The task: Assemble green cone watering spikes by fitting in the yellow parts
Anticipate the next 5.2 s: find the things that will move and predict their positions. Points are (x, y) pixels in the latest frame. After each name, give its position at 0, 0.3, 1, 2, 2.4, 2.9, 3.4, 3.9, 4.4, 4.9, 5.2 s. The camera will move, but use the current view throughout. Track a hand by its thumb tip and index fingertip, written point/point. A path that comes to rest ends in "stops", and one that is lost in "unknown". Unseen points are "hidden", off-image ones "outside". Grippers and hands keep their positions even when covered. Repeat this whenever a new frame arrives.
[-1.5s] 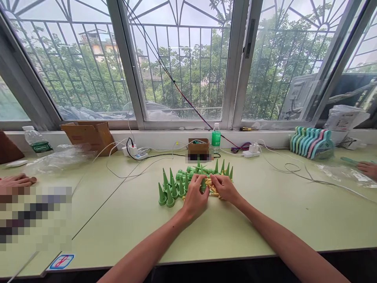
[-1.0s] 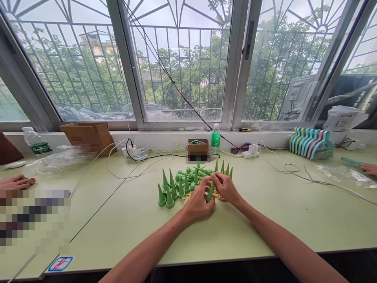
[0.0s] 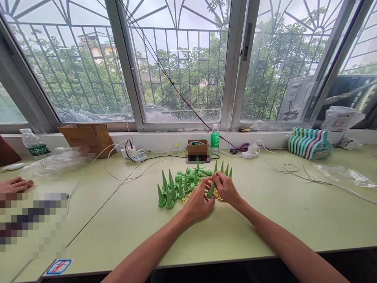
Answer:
green cone watering spike: (211, 190) (212, 189) (221, 167) (221, 163) stops
left hand: (213, 198)/(214, 180) (213, 192)/(213, 180) (207, 183)/(209, 181) (209, 183)/(211, 186) (209, 183)/(211, 187) (209, 184)/(211, 188) (209, 183)/(211, 188) (212, 187)/(211, 196) (216, 199)/(212, 208) (216, 205)/(214, 212) (217, 203)/(213, 211)
right hand: (213, 175)/(218, 184) (213, 176)/(218, 184) (220, 155)/(224, 164) (220, 152)/(226, 158) (220, 152)/(225, 159) (219, 153)/(225, 160) (219, 151)/(224, 157) (209, 162)/(212, 167) (210, 176)/(209, 178) (194, 176)/(198, 178) (196, 171)/(200, 176)

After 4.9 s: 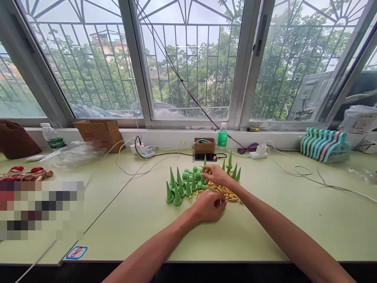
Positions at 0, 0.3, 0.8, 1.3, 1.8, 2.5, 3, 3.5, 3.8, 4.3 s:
green cone watering spike: hidden (208, 175) (221, 178) (216, 185) (221, 186) (229, 195) (229, 194) (230, 193) (215, 173) (208, 171)
left hand: (223, 203)/(221, 210) (224, 201)/(220, 209) (217, 185)/(215, 192) (218, 189)/(214, 192) (224, 193)/(222, 195) (230, 205)/(232, 205) (231, 204)/(233, 204) (232, 202)/(232, 204) (219, 181)/(215, 187) (215, 177)/(213, 178)
right hand: (201, 174)/(204, 175) (203, 168)/(207, 173) (221, 171)/(226, 178) (217, 175)/(220, 183) (231, 164)/(217, 174) (230, 165)/(215, 174) (230, 165)/(215, 176) (229, 164)/(217, 176) (218, 176)/(219, 183) (224, 193)/(225, 194)

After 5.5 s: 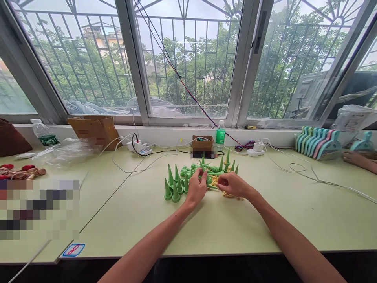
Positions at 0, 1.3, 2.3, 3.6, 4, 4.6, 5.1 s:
green cone watering spike: (201, 171) (202, 176) (205, 176) (206, 177) (208, 176) (210, 176) (211, 179)
small yellow plastic part: (217, 184) (212, 179) (211, 178) (212, 178) (213, 177) hidden hidden
left hand: (208, 171)/(207, 175) (210, 174)/(208, 176) (210, 175)/(209, 176) (211, 177)/(211, 176) (207, 180)/(212, 174) (207, 174)/(212, 175) (211, 172)/(209, 169)
right hand: (219, 185)/(221, 189) (213, 181)/(215, 184) (212, 180)/(215, 181) (213, 177)/(214, 183) (215, 174)/(219, 183) (216, 172)/(222, 181) (217, 171)/(222, 180)

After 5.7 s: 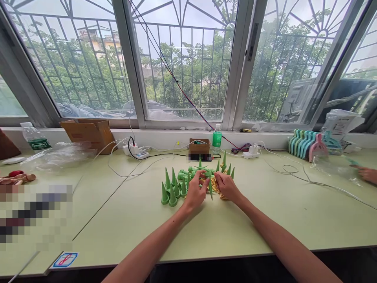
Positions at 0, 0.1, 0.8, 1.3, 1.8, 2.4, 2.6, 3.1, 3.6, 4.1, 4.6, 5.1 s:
green cone watering spike: (210, 184) (210, 184) (209, 178) (209, 178) (207, 175) (209, 177) (209, 178) (212, 182) (211, 178) stops
left hand: (210, 178)/(208, 173) (210, 179)/(208, 173) (210, 181)/(207, 172) (204, 173)/(208, 184) (212, 180)/(210, 181) (212, 181)/(212, 180) (212, 181)/(213, 178) (207, 175)/(211, 181) (213, 182)/(212, 178) (211, 181)/(210, 175) (211, 178)/(211, 182) (212, 181)/(214, 178)

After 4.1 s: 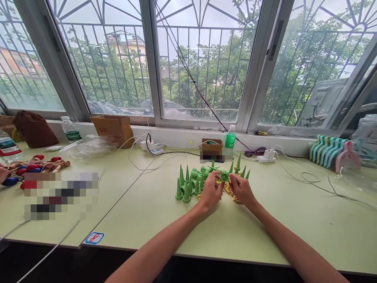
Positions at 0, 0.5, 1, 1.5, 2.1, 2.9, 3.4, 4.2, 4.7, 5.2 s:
green cone watering spike: (224, 177) (222, 176) (224, 175) (226, 178) (229, 185) (225, 176) (225, 179) (223, 179) (226, 185) (223, 177)
left hand: (225, 181)/(223, 175) (225, 178)/(224, 182) (226, 181)/(227, 178) (223, 179)/(224, 174) (228, 178)/(223, 185) (227, 179)/(223, 179) (224, 175)/(224, 185) (223, 182)/(224, 173) (225, 178)/(223, 184) (227, 183)/(223, 177)

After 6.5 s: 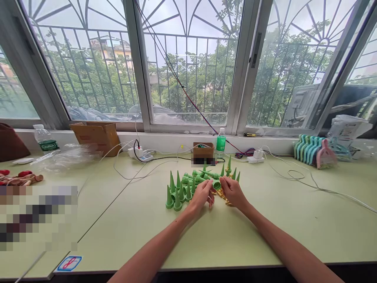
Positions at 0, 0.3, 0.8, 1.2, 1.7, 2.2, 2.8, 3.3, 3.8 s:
green cone watering spike: (217, 186) (217, 185) (214, 178) (214, 180) (215, 181) (219, 187) (215, 183) (217, 177) (216, 184)
left hand: (215, 179)/(215, 188) (216, 180)/(217, 184) (214, 179)/(213, 179) (211, 176)/(214, 192) (214, 178)/(216, 190) (217, 182)/(214, 188) (218, 186)/(216, 176) (213, 177)/(216, 191) (213, 178)/(218, 194)

